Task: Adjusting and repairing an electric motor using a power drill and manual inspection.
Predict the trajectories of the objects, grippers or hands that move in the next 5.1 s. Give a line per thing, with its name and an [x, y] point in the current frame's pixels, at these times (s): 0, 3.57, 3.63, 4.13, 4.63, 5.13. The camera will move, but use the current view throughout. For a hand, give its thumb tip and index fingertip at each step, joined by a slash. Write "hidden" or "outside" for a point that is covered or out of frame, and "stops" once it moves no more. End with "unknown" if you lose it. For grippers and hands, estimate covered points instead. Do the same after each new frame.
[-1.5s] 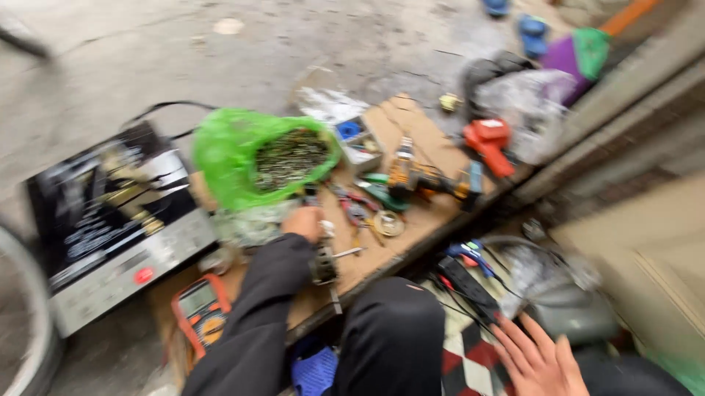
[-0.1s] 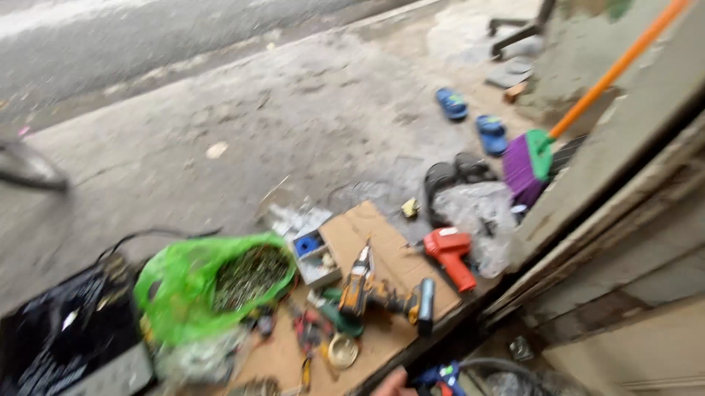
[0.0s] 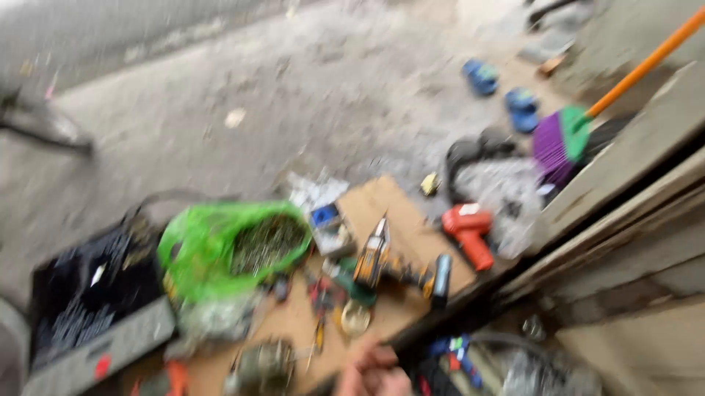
right hand: [399, 394]/[408, 373] outside outside/[441, 387] outside outside outside/[419, 345]

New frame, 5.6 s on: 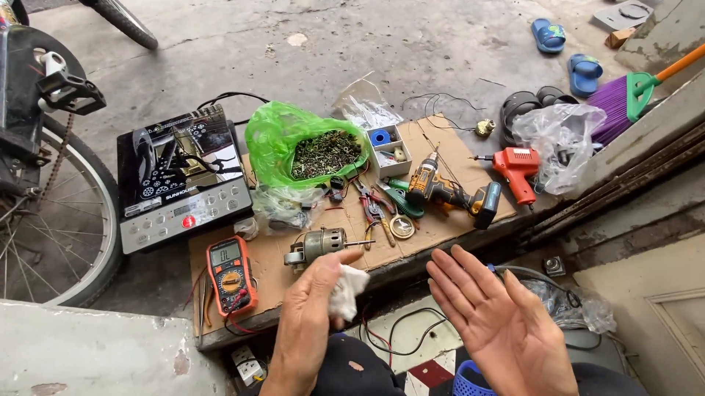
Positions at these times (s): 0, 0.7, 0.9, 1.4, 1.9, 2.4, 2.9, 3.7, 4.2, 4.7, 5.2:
crumpled white tissue: [346, 291] [419, 336] [421, 351] [394, 351] [415, 346] [422, 339] [326, 311] [248, 336] [266, 331] [212, 268] hidden
left hand: [332, 264]/[362, 251] [410, 324]/[417, 298] [406, 325]/[430, 306] [366, 316]/[389, 299] [406, 374]/[399, 330] [405, 359]/[397, 341] [318, 329]/[295, 327] [232, 317]/[249, 327] [258, 306]/[268, 311] [205, 240]/[238, 223] [108, 33]/[132, 90]
right hand: [509, 278]/[450, 248] [418, 349]/[410, 319] [424, 352]/[412, 340] [394, 376]/[385, 347] [426, 353]/[422, 350] [441, 355]/[452, 364] [471, 385]/[477, 346] [523, 324]/[524, 297] [540, 307]/[545, 281] [479, 295]/[474, 266] [411, 107]/[422, 147]

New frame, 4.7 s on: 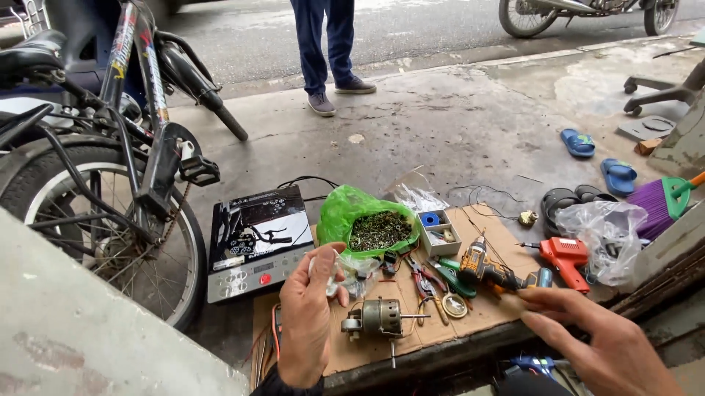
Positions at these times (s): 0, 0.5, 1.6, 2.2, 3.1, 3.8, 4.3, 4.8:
grey metal electric fan motor: [379, 317] [379, 317] [356, 295] [393, 323] [400, 332] [404, 334] [407, 336] [423, 267]
crumpled white tissue: [328, 275] hidden [322, 318] [328, 314] stops
left hand: [327, 254]/[345, 247] [299, 126]/[297, 156] [326, 318]/[335, 322] [378, 327]/[355, 310] [380, 336]/[368, 326] [367, 333]/[370, 333] [368, 340]/[371, 339] [391, 278]/[383, 280]
right hand: [531, 326]/[525, 304] [476, 173]/[484, 198] [362, 310]/[361, 270] [393, 358]/[418, 306] [392, 365]/[424, 310] [394, 365]/[427, 311] [396, 370]/[430, 316] [419, 291]/[463, 244]

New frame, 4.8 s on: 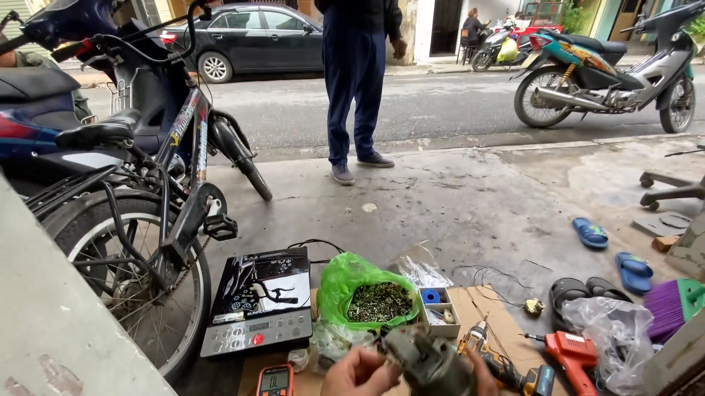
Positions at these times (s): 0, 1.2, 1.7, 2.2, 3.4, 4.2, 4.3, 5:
grey metal electric fan motor: [430, 363] outside [367, 386] stops
left hand: [395, 372]/[386, 373] outside outside [333, 348]/[320, 341] [334, 386]/[333, 365] [336, 388]/[333, 366] [333, 391]/[330, 368] outside/[325, 378]
right hand: [424, 391]/[472, 342] outside/[366, 386] outside/[357, 353] outside/[404, 382] outside [492, 357]/[482, 323] [495, 368]/[493, 329] [505, 361]/[499, 331]

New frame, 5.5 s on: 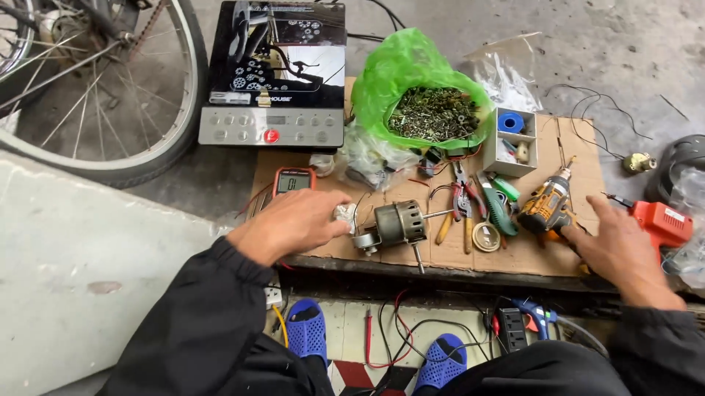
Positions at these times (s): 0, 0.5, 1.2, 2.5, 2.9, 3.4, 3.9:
left hand: [342, 224]/[342, 199] [346, 215]/[343, 220] [347, 191]/[349, 190] [344, 201]/[347, 203] [381, 250]/[381, 249] [415, 270]/[414, 273] [415, 279]/[415, 276]
right hand: [567, 234]/[593, 198] [516, 260]/[538, 221] [512, 264]/[528, 230] [506, 271]/[520, 241] [525, 275]/[543, 244] [590, 273]/[605, 247] outside/[689, 248]

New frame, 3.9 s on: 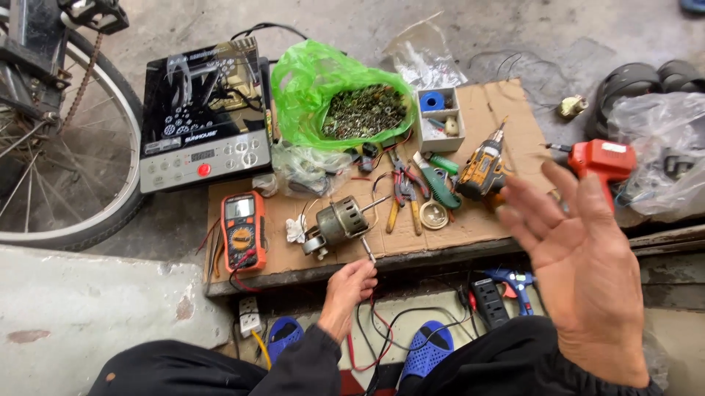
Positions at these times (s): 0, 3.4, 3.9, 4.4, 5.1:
grey metal electric fan motor: [339, 223] [351, 228] [347, 223] [365, 195] [331, 281]
left hand: [366, 268]/[370, 266] [360, 257]/[330, 206] [347, 248]/[344, 199] [382, 210]/[370, 173] [287, 313]/[362, 235]

